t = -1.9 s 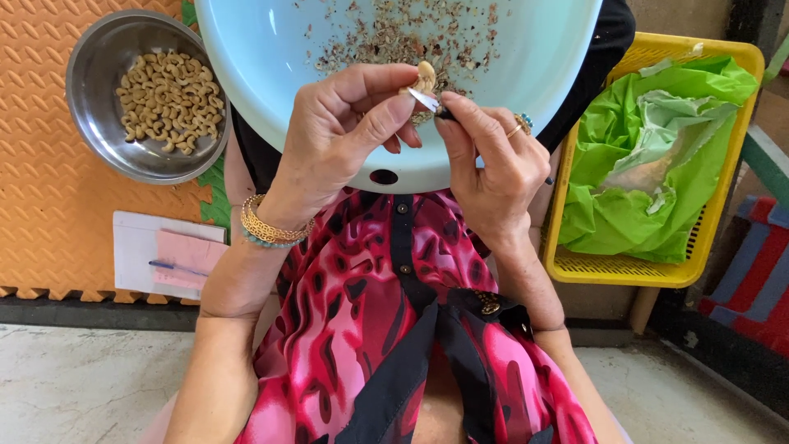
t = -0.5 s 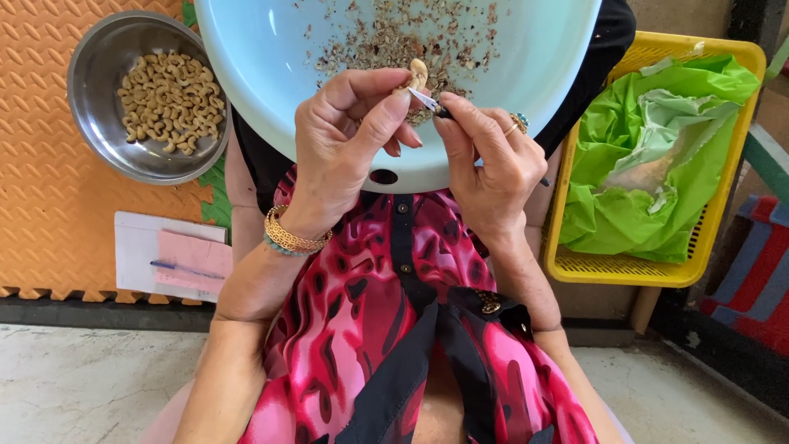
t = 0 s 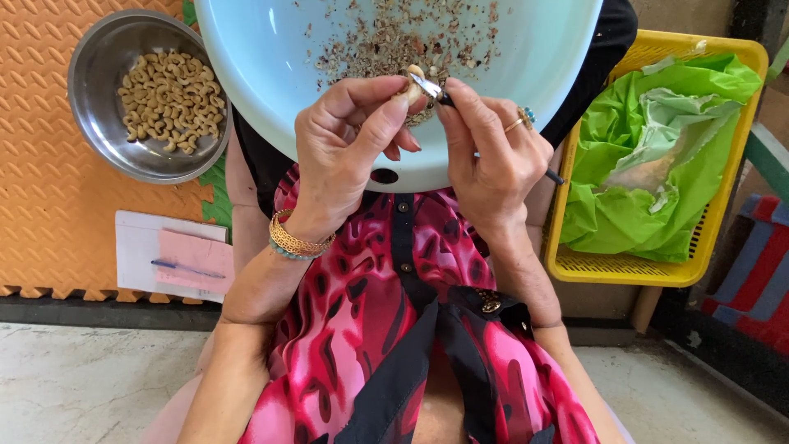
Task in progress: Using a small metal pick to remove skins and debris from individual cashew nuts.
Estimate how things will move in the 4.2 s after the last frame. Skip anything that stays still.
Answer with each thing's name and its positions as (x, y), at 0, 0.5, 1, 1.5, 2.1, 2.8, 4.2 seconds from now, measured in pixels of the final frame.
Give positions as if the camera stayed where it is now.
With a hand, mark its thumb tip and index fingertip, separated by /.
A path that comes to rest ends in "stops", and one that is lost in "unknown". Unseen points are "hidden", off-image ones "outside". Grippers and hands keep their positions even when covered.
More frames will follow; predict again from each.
small metal pick with black handle: (444, 99) (443, 108) (440, 108) (447, 108) (452, 106) (455, 87) (453, 107)
right hand: (444, 106)/(453, 87) (444, 114)/(450, 95) (441, 113)/(447, 95) (452, 115)/(448, 96) (453, 115)/(459, 91) (431, 95)/(437, 76) (456, 117)/(447, 89)

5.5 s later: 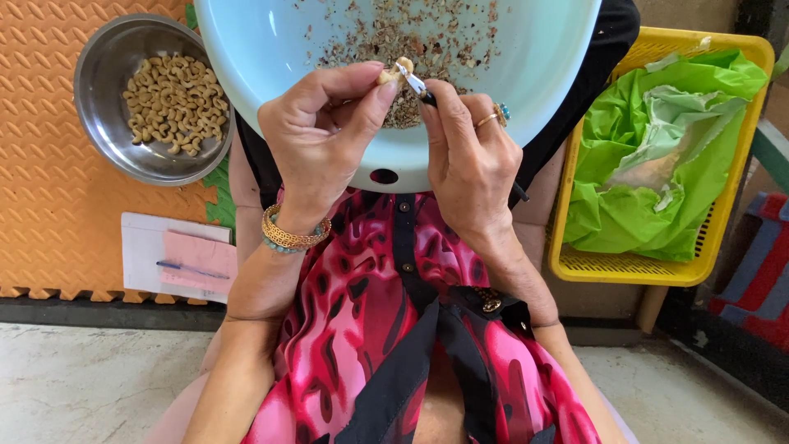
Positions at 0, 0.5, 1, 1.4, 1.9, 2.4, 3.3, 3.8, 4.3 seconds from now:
cashew nut: (396, 72) (409, 102) (408, 103) (399, 108) (388, 112) (387, 118) (392, 123) (394, 123) (398, 117)
small metal pick with black handle: (428, 97) (453, 100) (455, 104) (461, 102) (425, 130) (427, 132) (420, 141) (419, 140) (432, 138)
left hand: (388, 88)/(379, 73) (395, 110)/(393, 93) (403, 115)/(407, 88) (406, 137)/(401, 87) (396, 143)/(385, 92) (382, 140)/(395, 95) (376, 127)/(406, 108) (380, 129)/(407, 109) (386, 120)/(407, 101)
right hand: (433, 104)/(437, 79) (425, 114)/(426, 88) (420, 116)/(424, 106) (429, 114)/(420, 103) (435, 138)/(416, 119) (436, 139)/(421, 121) (427, 145)/(422, 123) (425, 144)/(420, 122) (436, 147)/(432, 127)

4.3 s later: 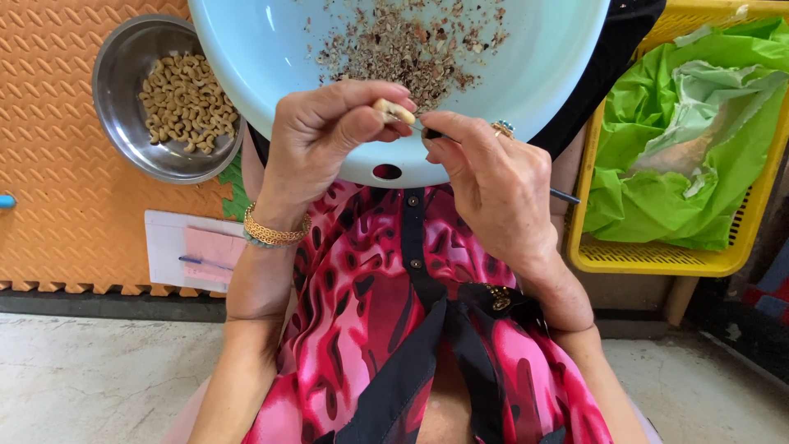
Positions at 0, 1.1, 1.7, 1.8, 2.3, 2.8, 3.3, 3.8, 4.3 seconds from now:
cashew nut: (393, 111) (393, 113) (396, 117) (397, 110) (393, 92) (391, 96) (393, 86) (393, 91) (391, 101)
small metal pick with black handle: (430, 132) (430, 126) (424, 125) (426, 122) (427, 117) (419, 119) (422, 111) (424, 115) (430, 121)
left hand: (379, 115)/(403, 94) (383, 118)/(401, 89) (392, 119)/(404, 99) (390, 113)/(403, 94) (383, 106)/(387, 76) (381, 108)/(384, 84) (377, 100)/(381, 75) (377, 94)/(384, 73) (379, 97)/(395, 74)
right hand: (435, 141)/(429, 120) (440, 134)/(433, 113) (438, 128)/(429, 116) (442, 124)/(431, 116) (431, 126)/(429, 107) (425, 129)/(422, 112) (429, 123)/(425, 99) (433, 122)/(437, 103) (440, 126)/(436, 105)

